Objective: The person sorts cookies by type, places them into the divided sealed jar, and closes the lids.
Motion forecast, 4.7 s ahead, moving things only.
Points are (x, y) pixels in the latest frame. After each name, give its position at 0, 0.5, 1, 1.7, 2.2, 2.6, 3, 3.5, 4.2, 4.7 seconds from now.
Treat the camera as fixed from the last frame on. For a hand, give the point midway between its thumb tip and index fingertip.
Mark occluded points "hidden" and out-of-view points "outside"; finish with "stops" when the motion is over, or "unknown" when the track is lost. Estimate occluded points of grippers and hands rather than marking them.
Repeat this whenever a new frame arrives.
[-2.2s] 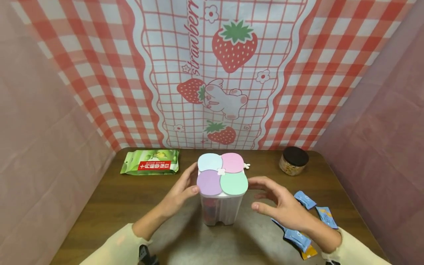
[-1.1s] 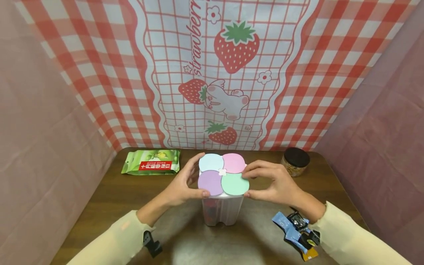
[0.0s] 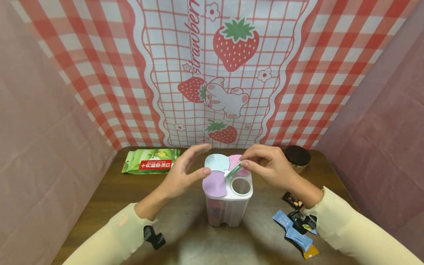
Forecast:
light blue cookie packet: (305, 200) (305, 200) (305, 200) (305, 200) (305, 200) (309, 198) (307, 197) (309, 195) (292, 173) (264, 173)
left hand: (211, 158) (226, 165) (231, 170) stops
right hand: (241, 163) (239, 159) (241, 158) (284, 167) (302, 185) (302, 192) (301, 193) (302, 190) (293, 166) (268, 160)

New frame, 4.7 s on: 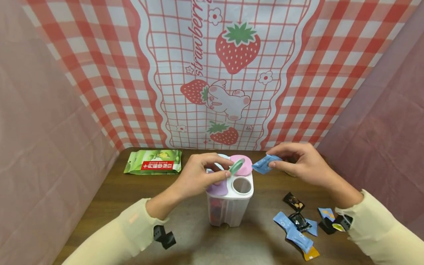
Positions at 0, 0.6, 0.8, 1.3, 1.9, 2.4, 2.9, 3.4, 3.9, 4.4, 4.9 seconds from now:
light blue cookie packet: (266, 164) (245, 178) (242, 183) (239, 188) hidden hidden hidden hidden hidden hidden hidden
dark brown cookie packet: (293, 202) (293, 202) (293, 202) (293, 202) (293, 202) (293, 202) (293, 202) (293, 201) (292, 198) (294, 195) (281, 179)
right hand: (269, 160) (247, 174) (243, 180) (244, 189) (260, 177) (281, 184) (291, 193) (291, 197) (289, 197) (290, 193) (282, 177)

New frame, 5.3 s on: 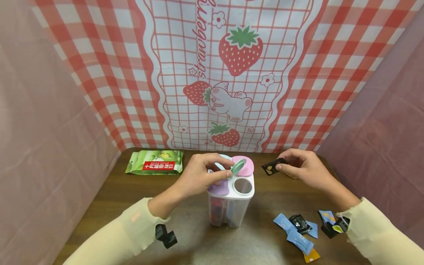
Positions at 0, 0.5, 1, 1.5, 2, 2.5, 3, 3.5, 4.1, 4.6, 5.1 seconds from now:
dark brown cookie packet: (272, 166) (257, 174) (248, 179) (246, 183) (246, 185) (244, 188) hidden hidden hidden hidden hidden
right hand: (277, 164) (263, 172) (252, 174) (248, 178) (246, 182) (246, 189) (268, 181) (311, 192) (326, 213) stops

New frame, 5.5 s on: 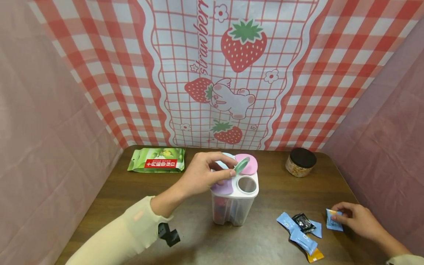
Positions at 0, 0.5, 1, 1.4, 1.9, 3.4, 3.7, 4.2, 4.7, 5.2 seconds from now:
light blue cookie packet with orange mark: (334, 219) (329, 210) (304, 186) (278, 172) (251, 177) hidden hidden hidden hidden hidden
right hand: (330, 214) (327, 204) (306, 182) (283, 169) (261, 172) (257, 181) (274, 187) (297, 209) (299, 216) (300, 219)

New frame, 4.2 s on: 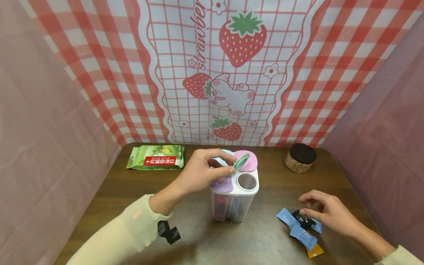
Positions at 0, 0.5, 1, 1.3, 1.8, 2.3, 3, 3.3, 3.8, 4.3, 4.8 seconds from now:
black cookie packet: (303, 219) (302, 218) (302, 218) (302, 218) (303, 218) (301, 214) (289, 180) (271, 170) (249, 175) (247, 180) hidden
right hand: (298, 206) (300, 213) (300, 215) (298, 216) (300, 214) (299, 208) (294, 175) (279, 167) (257, 172) (251, 179) (253, 183)

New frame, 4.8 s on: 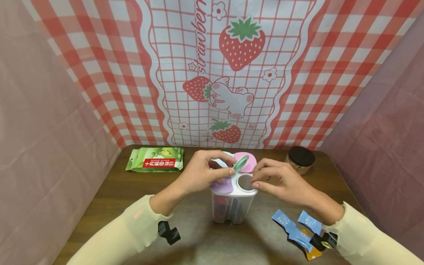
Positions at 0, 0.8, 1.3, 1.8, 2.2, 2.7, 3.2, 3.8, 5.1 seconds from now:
light blue cookie packet: (310, 222) (310, 222) (310, 222) (310, 224) (311, 225) (312, 225) (305, 206) (279, 175) (240, 183)
right hand: (252, 185) (294, 195) (305, 207) (302, 214) (302, 217) (304, 217) (303, 199) (284, 167) (247, 183)

